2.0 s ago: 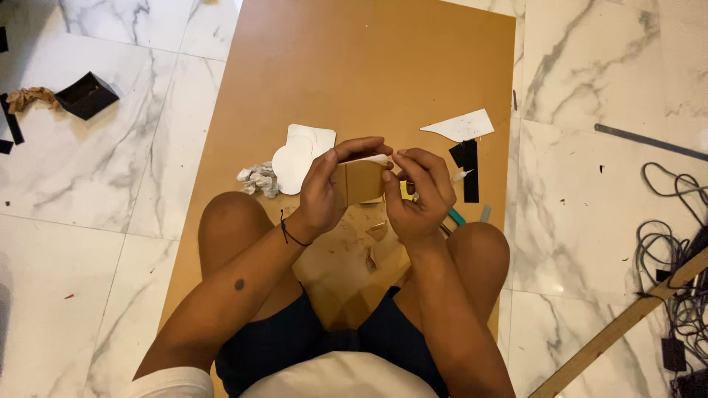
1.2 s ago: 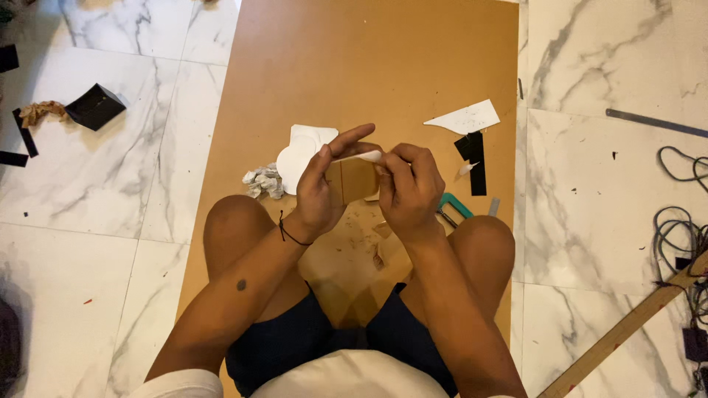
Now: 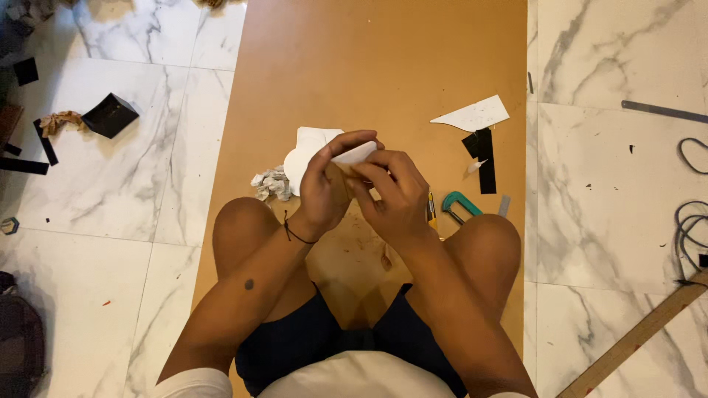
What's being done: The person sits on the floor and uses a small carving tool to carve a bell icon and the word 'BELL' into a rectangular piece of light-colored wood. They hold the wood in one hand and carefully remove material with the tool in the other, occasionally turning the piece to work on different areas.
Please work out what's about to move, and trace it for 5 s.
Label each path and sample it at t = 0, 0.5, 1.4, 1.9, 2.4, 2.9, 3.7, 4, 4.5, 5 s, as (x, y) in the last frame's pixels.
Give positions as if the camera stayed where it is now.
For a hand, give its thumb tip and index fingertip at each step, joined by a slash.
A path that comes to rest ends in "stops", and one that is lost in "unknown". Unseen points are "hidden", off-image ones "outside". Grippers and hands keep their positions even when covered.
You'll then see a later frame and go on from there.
white square plaque with brown backing: (353, 158) (322, 156) (231, 125) (278, 223) (286, 165) (382, 155) (382, 155) (382, 155) hidden hidden
tan square BELL plaque: hidden hidden (334, 193) (334, 193) (334, 193) (325, 172) (378, 110) (392, 120) (389, 145) (393, 149)
small black carving tool: hidden hidden (427, 212) (450, 205) (420, 207) (415, 204) (439, 183) (447, 171) (440, 179) (433, 187)
brown backing film: (351, 171) (339, 188) (348, 263) stops
brown backing film with red mark: hidden hidden hidden hidden hidden hidden (347, 138) (365, 128) (379, 148) (385, 154)
left hand: (324, 149)/(369, 130) (307, 132)/(349, 119) (187, 86)/(232, 68) (280, 146)/(292, 162) (306, 173)/(280, 158) (326, 201)/(322, 175) (352, 156)/(339, 126) (361, 147)/(372, 108) (348, 151)/(398, 126) (357, 127)/(393, 128)
right hand: (349, 177)/(356, 164) (346, 198)/(345, 205) (401, 207)/(394, 205) (450, 197)/(440, 169) (418, 204)/(407, 205) (415, 206)/(403, 202) (438, 180)/(424, 175) (430, 173)/(429, 161) (399, 176)/(399, 163) (401, 171)/(401, 175)

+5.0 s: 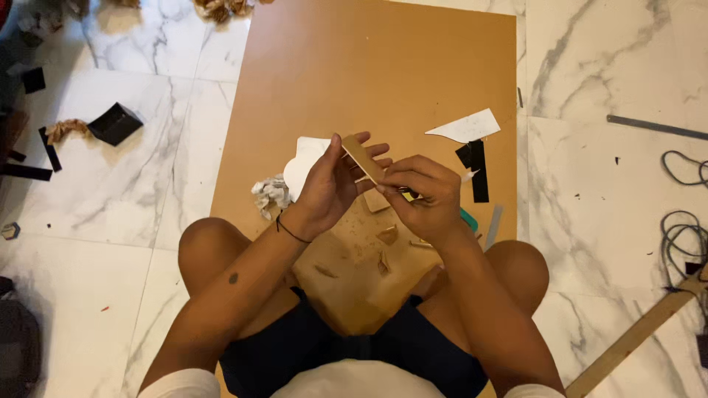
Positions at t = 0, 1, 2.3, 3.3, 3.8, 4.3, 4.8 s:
tan square BELL plaque: (363, 160) (372, 177) (386, 172) (375, 194) (366, 190) (360, 194) (330, 169)
small black carving tool: (410, 193) (402, 184) (416, 162) (411, 141) (416, 152) (413, 142) (437, 156)
brown backing film with red mark: (363, 160) (369, 170) (369, 153) (374, 141) (373, 151) (382, 147) (421, 133)
left hand: (334, 133)/(373, 132) (372, 168)/(373, 127) (379, 191)/(367, 120) (374, 190)/(358, 127) (371, 198)/(360, 131) (368, 205)/(365, 139) (342, 185)/(325, 121)
right hand: (378, 178)/(378, 182) (371, 189)/(374, 191) (384, 165)/(387, 146) (390, 142)/(391, 140) (384, 151)/(388, 134) (387, 146)/(394, 152) (434, 130)/(435, 136)

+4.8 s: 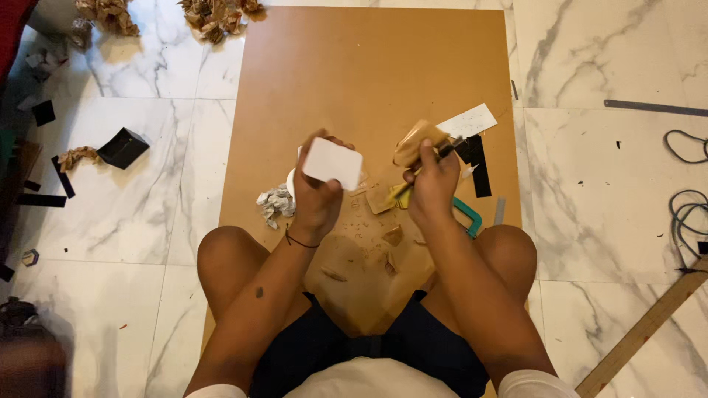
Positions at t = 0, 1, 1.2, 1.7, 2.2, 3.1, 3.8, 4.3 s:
tan square BELL plaque: (333, 164) (362, 168) (349, 162) (326, 156) (325, 152) (330, 153) (333, 154) (337, 155)
small black carving tool: (431, 163) (402, 155) (395, 153) (371, 173) (372, 173) (377, 175) stops
brown backing film with red mark: (416, 143) (382, 263) stops
left hand: (345, 188)/(328, 133) (348, 167)/(355, 155) (337, 163)/(341, 146) (341, 171)/(311, 140) (345, 168)/(306, 134) (354, 169)/(312, 131) (351, 167)/(313, 130) (357, 171)/(318, 129)
right hand: (428, 139)/(429, 145) (399, 147)/(384, 144) (403, 154)/(395, 150) (366, 171)/(361, 170) stops

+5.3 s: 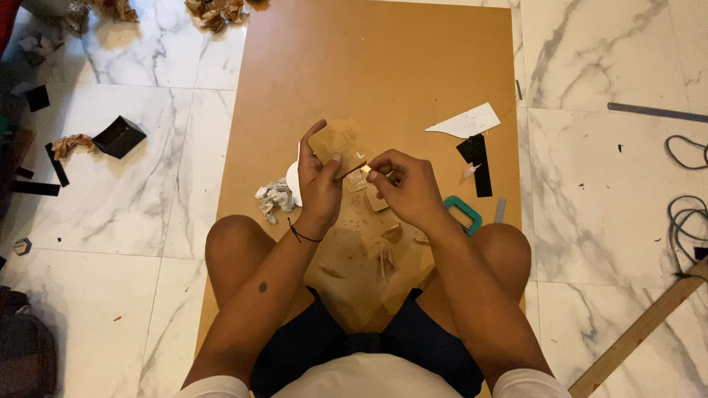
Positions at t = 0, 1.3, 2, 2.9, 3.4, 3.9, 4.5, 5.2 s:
small black carving tool: (392, 177) (385, 168) (386, 172) (389, 166) (385, 172) (388, 170) (391, 167) (370, 163)
left hand: (340, 156)/(321, 125) (354, 167)/(321, 122) (359, 167)/(322, 121) (350, 163)/(324, 124) (359, 169)/(328, 124) (359, 166)/(330, 122) (346, 155)/(328, 124) (326, 147)/(323, 126)
right hand: (372, 177)/(369, 171) (375, 166)/(369, 162) (373, 167)/(367, 168) (375, 166)/(368, 158) (374, 169)/(366, 165) (372, 170)/(365, 161) (371, 170)/(370, 155) (375, 162)/(360, 166)

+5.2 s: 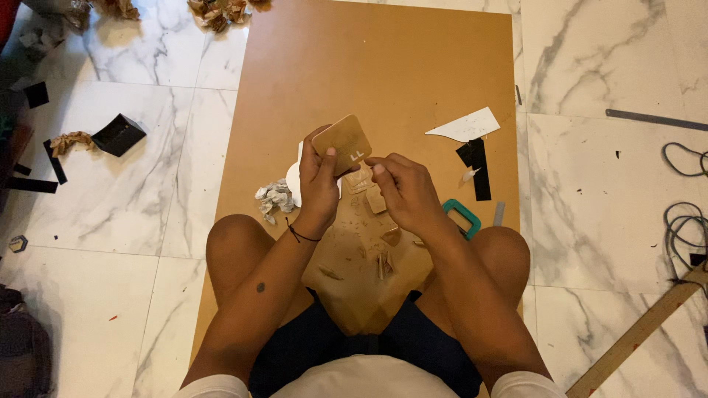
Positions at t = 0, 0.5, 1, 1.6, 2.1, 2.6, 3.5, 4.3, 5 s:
tan square BELL plaque: (342, 145) (350, 145) (351, 147) (350, 147) (352, 148) (356, 149) (362, 151) (349, 149) (341, 139)
small black carving tool: (373, 166) (387, 174) (386, 175) (384, 176) (390, 174) (386, 178) (386, 172) (394, 175) (382, 165)
left hand: (329, 149)/(326, 128) (349, 162)/(336, 129) (354, 173)/(338, 128) (358, 171)/(332, 124) (355, 171)/(332, 125) (359, 173)/(336, 126) (344, 160)/(349, 135) (339, 157)/(333, 131) (342, 162)/(325, 129)
right hand: (378, 165)/(363, 168) (374, 168)/(372, 167) (373, 169)/(372, 168) (371, 170)/(368, 169) (374, 168)/(371, 166) (371, 172)/(369, 168) (374, 169)/(373, 168) (375, 168)/(376, 168) (391, 163)/(373, 147)

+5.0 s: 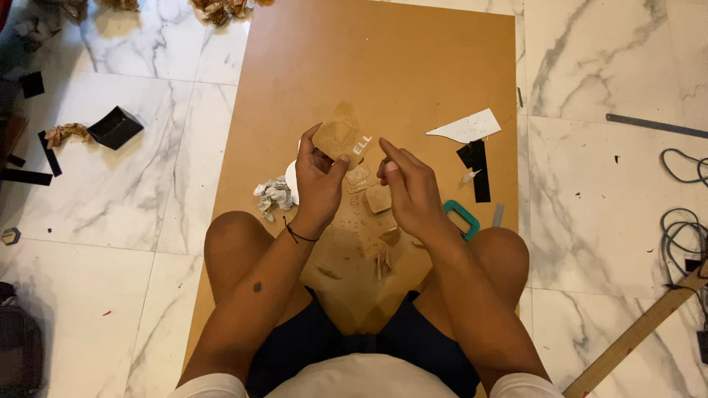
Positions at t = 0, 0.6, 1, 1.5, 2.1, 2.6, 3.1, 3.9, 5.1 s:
tan square BELL plaque: (344, 137) (355, 140) (354, 140) (355, 142) (360, 142) (367, 145) (365, 145) (351, 144) (361, 164)
left hand: (345, 160)/(328, 127) (358, 166)/(337, 138) (358, 166)/(337, 139) (358, 166)/(337, 139) (352, 162)/(343, 136) (357, 166)/(351, 144) (356, 164)/(352, 143) (342, 159)/(336, 138) (362, 172)/(357, 153)
right hand: (395, 162)/(377, 146) (376, 167)/(374, 164) (375, 168)/(374, 168) (375, 168)/(372, 169) (374, 171)/(376, 159) (377, 165)/(377, 167) (377, 165)/(376, 169) (380, 173)/(383, 171) (385, 161)/(383, 156)

